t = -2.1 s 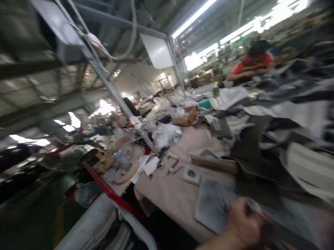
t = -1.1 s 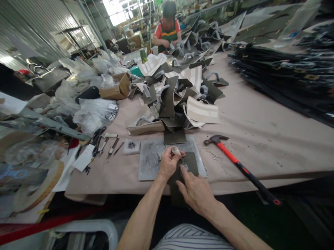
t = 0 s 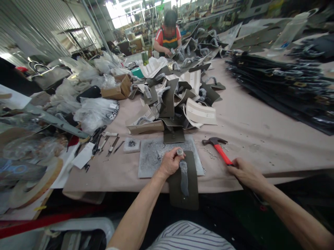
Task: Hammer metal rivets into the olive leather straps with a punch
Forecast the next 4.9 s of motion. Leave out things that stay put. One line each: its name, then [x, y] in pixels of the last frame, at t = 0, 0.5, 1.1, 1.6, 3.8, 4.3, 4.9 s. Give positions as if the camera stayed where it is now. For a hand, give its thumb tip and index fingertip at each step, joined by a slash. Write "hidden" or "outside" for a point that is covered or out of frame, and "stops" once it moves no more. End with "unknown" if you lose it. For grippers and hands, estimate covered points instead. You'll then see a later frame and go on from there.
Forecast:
red and black claw hammer: [231, 165] [217, 164] [226, 164] [228, 161] stops
metal punch: [180, 153] [180, 153] [181, 154] [179, 153] hidden [155, 150] [156, 149]
right hand: [228, 166]/[231, 168] [215, 164]/[225, 171] [220, 166]/[228, 173] [183, 175]/[185, 169] unknown

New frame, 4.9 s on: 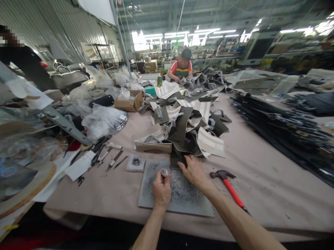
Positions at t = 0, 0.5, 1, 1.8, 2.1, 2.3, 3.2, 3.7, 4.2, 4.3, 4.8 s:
red and black claw hammer: [237, 200] [237, 200] [237, 200] [237, 200] [237, 200] [246, 209] [269, 183] [243, 205] stops
metal punch: [164, 174] [163, 173] [181, 166] [188, 171] [190, 173] [188, 172] [191, 174] [191, 176] [185, 170] [182, 168] [169, 159]
olive leather panel with wrapped strap: [181, 159] [185, 171] [191, 205] [195, 205] [201, 210] [201, 210] [201, 210] [201, 210] [200, 206] [200, 205] [199, 209]
left hand: [169, 174]/[168, 172] [168, 173]/[166, 172] [187, 170]/[183, 166] [192, 173]/[190, 172] [191, 177]/[193, 175] [192, 177]/[192, 174] [193, 179]/[194, 178] [193, 180]/[194, 178] [192, 175]/[189, 171] [190, 172]/[187, 170] [176, 161]/[174, 160]
right hand: [180, 162]/[183, 158] [184, 166]/[185, 158] [187, 200]/[189, 193] [189, 200]/[190, 195] [220, 197]/[222, 191] [243, 208]/[248, 211] [254, 190]/[259, 199] [238, 202]/[243, 210] [199, 209]/[190, 205] [197, 207]/[191, 204] [202, 200]/[202, 199]

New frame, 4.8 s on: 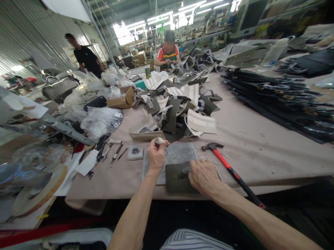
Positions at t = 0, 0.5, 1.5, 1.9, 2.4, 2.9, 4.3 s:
red and black claw hammer: [231, 169] [231, 169] [231, 169] [231, 169] [231, 169] [231, 170] [223, 159]
metal punch: [159, 142] [162, 152] [163, 155] [174, 149] [177, 151] [179, 151] [182, 155]
olive leather panel with wrapped strap: [189, 177] [185, 180] [213, 173] [189, 176] [188, 177] [190, 180] [190, 180]
left hand: [165, 141]/[164, 142] [168, 152]/[166, 151] [169, 154]/[166, 153] [180, 150]/[176, 148] [182, 151]/[180, 151] [183, 153]/[182, 151] [184, 158]/[186, 155]
right hand: [193, 170]/[192, 170] [183, 179]/[179, 171] [211, 164]/[209, 160] [187, 173]/[184, 168] [183, 173]/[185, 169] [230, 170]/[234, 168] [217, 159]/[224, 168]

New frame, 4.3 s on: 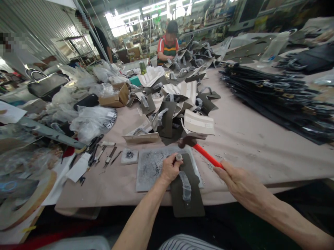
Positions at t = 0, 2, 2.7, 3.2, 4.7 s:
red and black claw hammer: [222, 168] [182, 160] [182, 160] [182, 160] [225, 172]
metal punch: [178, 158] [159, 159] [164, 155] [167, 152] [177, 153]
olive leather panel with wrapped strap: [141, 139] [132, 139] [170, 162] [183, 182] [183, 183]
left hand: [180, 162]/[182, 159] [163, 161]/[162, 157] unknown
right hand: [215, 167]/[222, 176] [136, 143]/[136, 137] [170, 153]/[163, 150] [189, 187]/[178, 180] [225, 175]/[227, 176]

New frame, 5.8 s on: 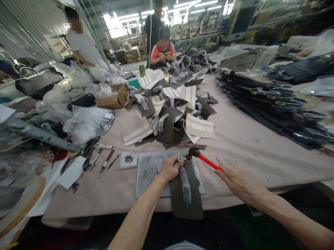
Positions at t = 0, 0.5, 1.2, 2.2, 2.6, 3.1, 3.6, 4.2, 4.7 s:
red and black claw hammer: [219, 169] [234, 180] [234, 180] [235, 186] [223, 175] [227, 173] [230, 171] [233, 176] [233, 176]
metal punch: [181, 160] [179, 159] [178, 157] [186, 163] [184, 165] [185, 165] [184, 164] [159, 162] [164, 163]
olive leather panel with wrapped strap: [186, 190] [185, 187] [188, 190] [192, 195] [192, 195] [192, 195] [192, 195] [199, 190] hidden
left hand: [182, 163]/[184, 163] [182, 161]/[182, 160] [184, 160]/[181, 156] [186, 167]/[188, 167] [186, 167]/[188, 168] [186, 168]/[189, 168] [186, 168]/[188, 170] [167, 161]/[165, 161] [169, 165]/[169, 164]
right hand: [216, 172]/[222, 179] [189, 197]/[180, 193] [184, 180]/[185, 175] [222, 177]/[225, 180] [219, 176]/[228, 181] [221, 175]/[228, 182] [227, 171]/[228, 177] [199, 171]/[193, 166] [151, 139]/[155, 133]

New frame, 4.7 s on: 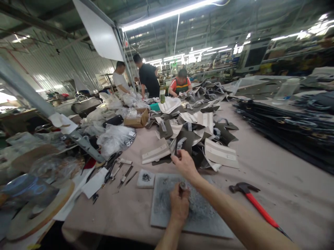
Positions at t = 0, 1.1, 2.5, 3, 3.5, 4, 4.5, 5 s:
red and black claw hammer: [263, 213] [263, 213] [274, 221] [314, 196] [264, 218] [269, 221] stops
metal punch: [183, 187] [181, 185] [205, 190] [206, 191] [206, 193] [189, 177] [193, 183] [197, 183]
olive leather panel with wrapped strap: [183, 144] [207, 221] [215, 232] [215, 232] [215, 232] [214, 233] [213, 224] [214, 227]
left hand: [188, 190]/[188, 189] [186, 186]/[184, 184] [207, 196]/[210, 197] [208, 197]/[210, 199] [209, 198]/[211, 200] [195, 179]/[192, 178] [200, 188]/[197, 183] [203, 186]/[200, 185]
right hand: [171, 159]/[175, 153] [206, 209]/[202, 203] [264, 210]/[265, 221] [287, 197]/[281, 204] [259, 216]/[266, 227] [218, 226]/[212, 223] [207, 214]/[208, 201] [237, 207]/[238, 200]

